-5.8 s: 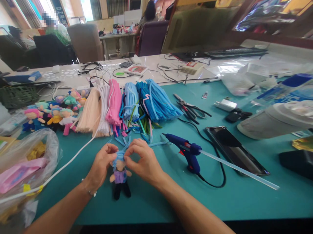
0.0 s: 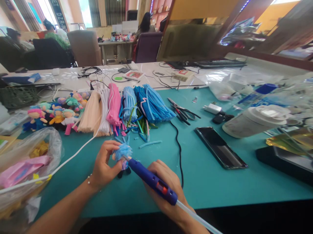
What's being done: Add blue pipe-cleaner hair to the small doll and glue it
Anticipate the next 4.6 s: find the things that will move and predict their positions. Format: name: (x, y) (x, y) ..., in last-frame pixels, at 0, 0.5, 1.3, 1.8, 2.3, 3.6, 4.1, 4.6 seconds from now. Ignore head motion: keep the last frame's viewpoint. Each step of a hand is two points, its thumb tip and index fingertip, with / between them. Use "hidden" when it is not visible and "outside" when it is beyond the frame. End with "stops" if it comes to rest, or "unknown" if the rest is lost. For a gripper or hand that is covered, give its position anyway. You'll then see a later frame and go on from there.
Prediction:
dark blue hot glue gun: (153, 181) (154, 180) (156, 178) (184, 160) (181, 146) stops
short blue pipe-cleaner piece: (139, 161) (139, 161) (139, 161) (139, 161) (139, 161) (138, 161) (130, 159) (128, 157)
left hand: (121, 158)/(119, 150) (121, 158)/(119, 150) (122, 157)/(118, 150) (120, 154)/(114, 146) (117, 150)/(110, 143) (119, 153)/(113, 144) (121, 157)/(118, 150) (123, 159)/(119, 151)
right hand: (146, 177)/(150, 183) (147, 176)/(151, 183) (149, 174)/(153, 182) (175, 160)/(166, 159) (171, 146)/(176, 151) (142, 158)/(142, 164) (135, 154)/(135, 160) (132, 153)/(132, 159)

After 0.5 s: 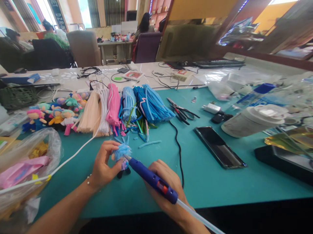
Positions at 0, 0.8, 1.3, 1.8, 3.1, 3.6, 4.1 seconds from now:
dark blue hot glue gun: (154, 180) (155, 178) (183, 159) (180, 146) stops
short blue pipe-cleaner piece: (138, 162) (138, 162) (138, 162) (138, 162) (137, 161) (130, 159) (127, 157)
left hand: (121, 158)/(118, 150) (121, 157)/(117, 150) (119, 155)/(114, 146) (117, 150)/(110, 143) (118, 153)/(113, 145) (121, 157)/(118, 150) (122, 159)/(119, 151)
right hand: (147, 176)/(151, 182) (149, 173)/(152, 182) (174, 160)/(165, 159) (171, 146)/(175, 151) (142, 158)/(142, 164) (135, 154)/(134, 160) (132, 153)/(131, 159)

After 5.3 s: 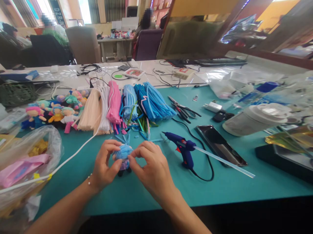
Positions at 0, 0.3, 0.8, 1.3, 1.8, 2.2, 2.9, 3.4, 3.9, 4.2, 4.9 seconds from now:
left hand: (119, 158)/(119, 152) (119, 157)/(118, 152) (118, 155)/(117, 152) (118, 155)/(116, 153) (117, 154)/(116, 150) (118, 151)/(115, 147) (117, 148)/(114, 145) (119, 148)/(116, 145) (120, 147)/(117, 146) (117, 141)/(120, 144) (124, 157)/(121, 146)
right hand: (131, 153)/(132, 160) (130, 152)/(131, 161) (130, 153)/(130, 160) (130, 154)/(129, 161) (134, 150)/(135, 159) (132, 150)/(132, 157) (125, 155)/(124, 145) (122, 155)/(124, 143) (122, 155)/(124, 142) (125, 154)/(128, 140) (128, 153)/(128, 137)

